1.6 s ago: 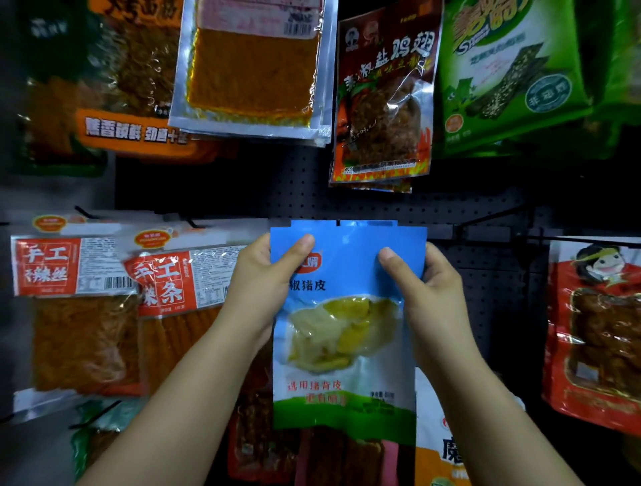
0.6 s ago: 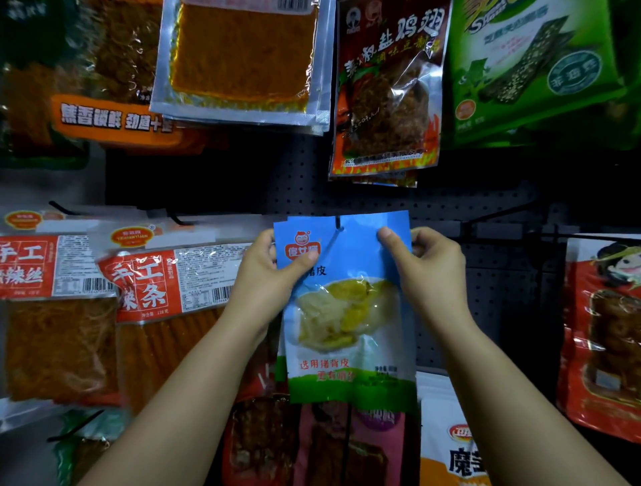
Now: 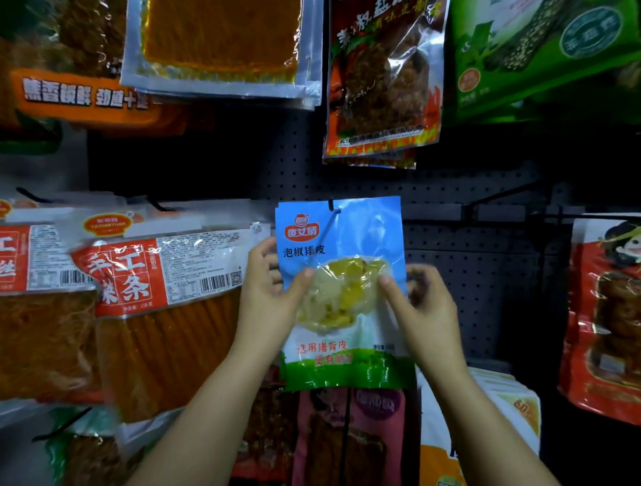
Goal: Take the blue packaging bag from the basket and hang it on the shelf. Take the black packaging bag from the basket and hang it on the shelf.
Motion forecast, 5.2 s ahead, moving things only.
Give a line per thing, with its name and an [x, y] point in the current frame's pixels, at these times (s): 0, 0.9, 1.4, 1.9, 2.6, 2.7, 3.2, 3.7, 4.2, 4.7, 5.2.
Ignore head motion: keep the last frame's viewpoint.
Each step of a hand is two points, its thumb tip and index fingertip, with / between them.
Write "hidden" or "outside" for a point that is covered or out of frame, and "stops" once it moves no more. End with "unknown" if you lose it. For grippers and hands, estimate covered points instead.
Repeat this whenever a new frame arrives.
left hand: [312, 268]/[284, 238] outside outside unknown
right hand: [380, 275]/[394, 279] outside unknown

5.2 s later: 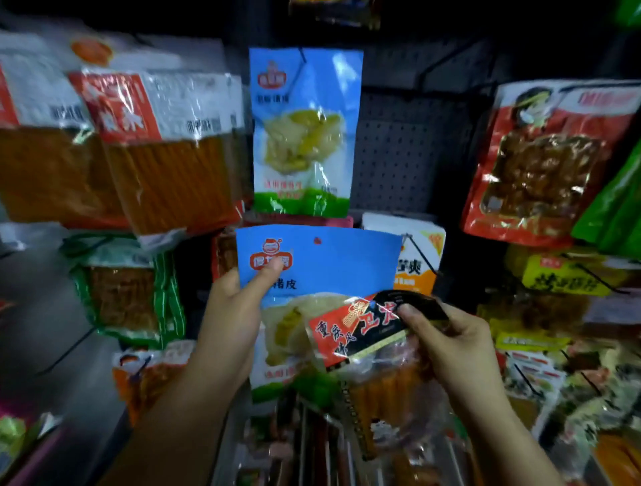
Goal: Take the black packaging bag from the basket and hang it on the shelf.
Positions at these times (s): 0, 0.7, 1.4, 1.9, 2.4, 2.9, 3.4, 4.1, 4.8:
blue pickled pork skin bag: [306, 316] [308, 142] [293, 142] [294, 140] [302, 131] [303, 141] stops
black and red spicy stick bag: [386, 371] [351, 196] [333, 192] [335, 190] [340, 213] [382, 214] [451, 170] [467, 137] [445, 131]
left hand: [281, 261]/[293, 256] [285, 48]/[283, 47] [281, 41]/[285, 45] [272, 79]/[269, 78] [274, 119]/[267, 118] [333, 119]/[321, 101] [474, 47]/[480, 51] outside [440, 68]/[439, 69]
right hand: [404, 313]/[395, 314] [365, 105]/[365, 141] [345, 90]/[340, 120] [344, 93]/[342, 122] [349, 134]/[347, 154] [409, 137]/[403, 146] [558, 37]/[538, 54] outside [487, 73]/[536, 17]

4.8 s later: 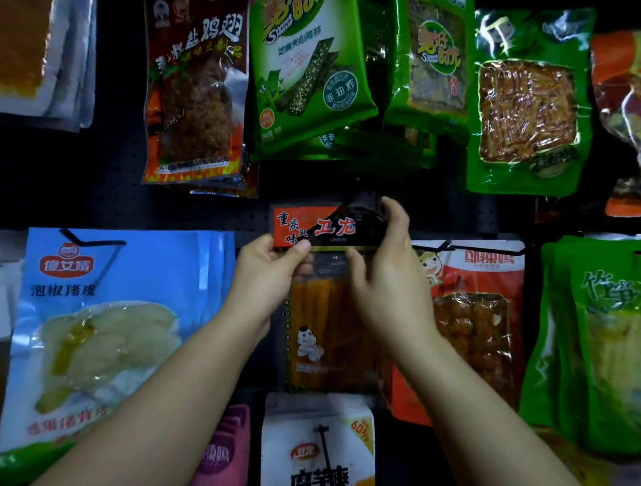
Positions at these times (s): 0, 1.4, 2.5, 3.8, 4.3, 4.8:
black and red spicy stick bag: [330, 299] [311, 301] hidden hidden hidden hidden
left hand: [304, 238]/[304, 238] [273, 377]/[264, 367] unknown
right hand: [349, 244]/[382, 193] [342, 376]/[348, 370] unknown

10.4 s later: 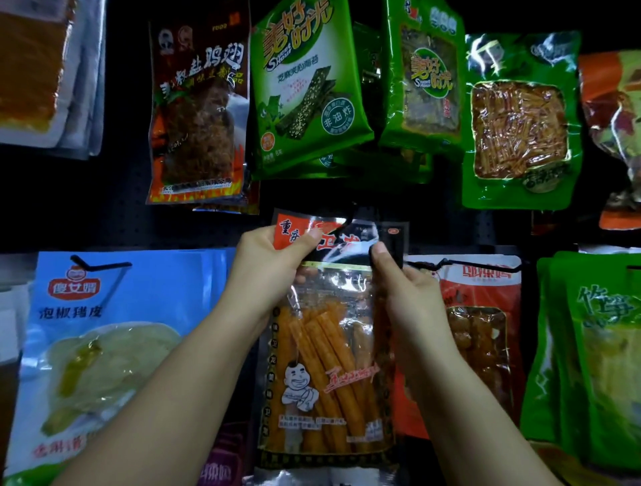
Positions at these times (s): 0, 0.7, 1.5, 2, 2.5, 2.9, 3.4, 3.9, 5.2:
black and red spicy stick bag: [330, 346] [318, 314] [316, 312] hidden hidden hidden hidden hidden hidden
left hand: [316, 225]/[316, 232] [291, 288]/[285, 288] [282, 390]/[261, 370] outside unknown
right hand: [376, 245]/[358, 285] [346, 288]/[344, 305] [348, 398]/[361, 384] outside unknown

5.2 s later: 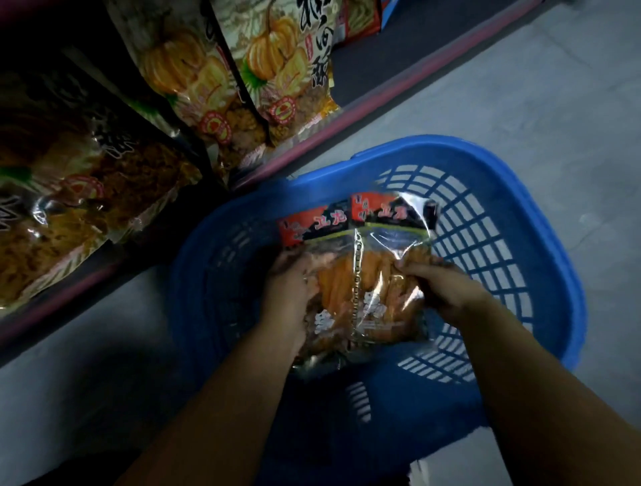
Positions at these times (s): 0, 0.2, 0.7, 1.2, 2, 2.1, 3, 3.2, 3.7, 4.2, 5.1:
black and red spicy stick bag: [325, 286] [268, 272] hidden hidden hidden hidden hidden hidden hidden hidden hidden
black and red spicy stick bag: [393, 271] [408, 267] hidden hidden hidden hidden hidden hidden hidden hidden hidden
left hand: [307, 253]/[317, 252] [229, 270]/[240, 263] unknown

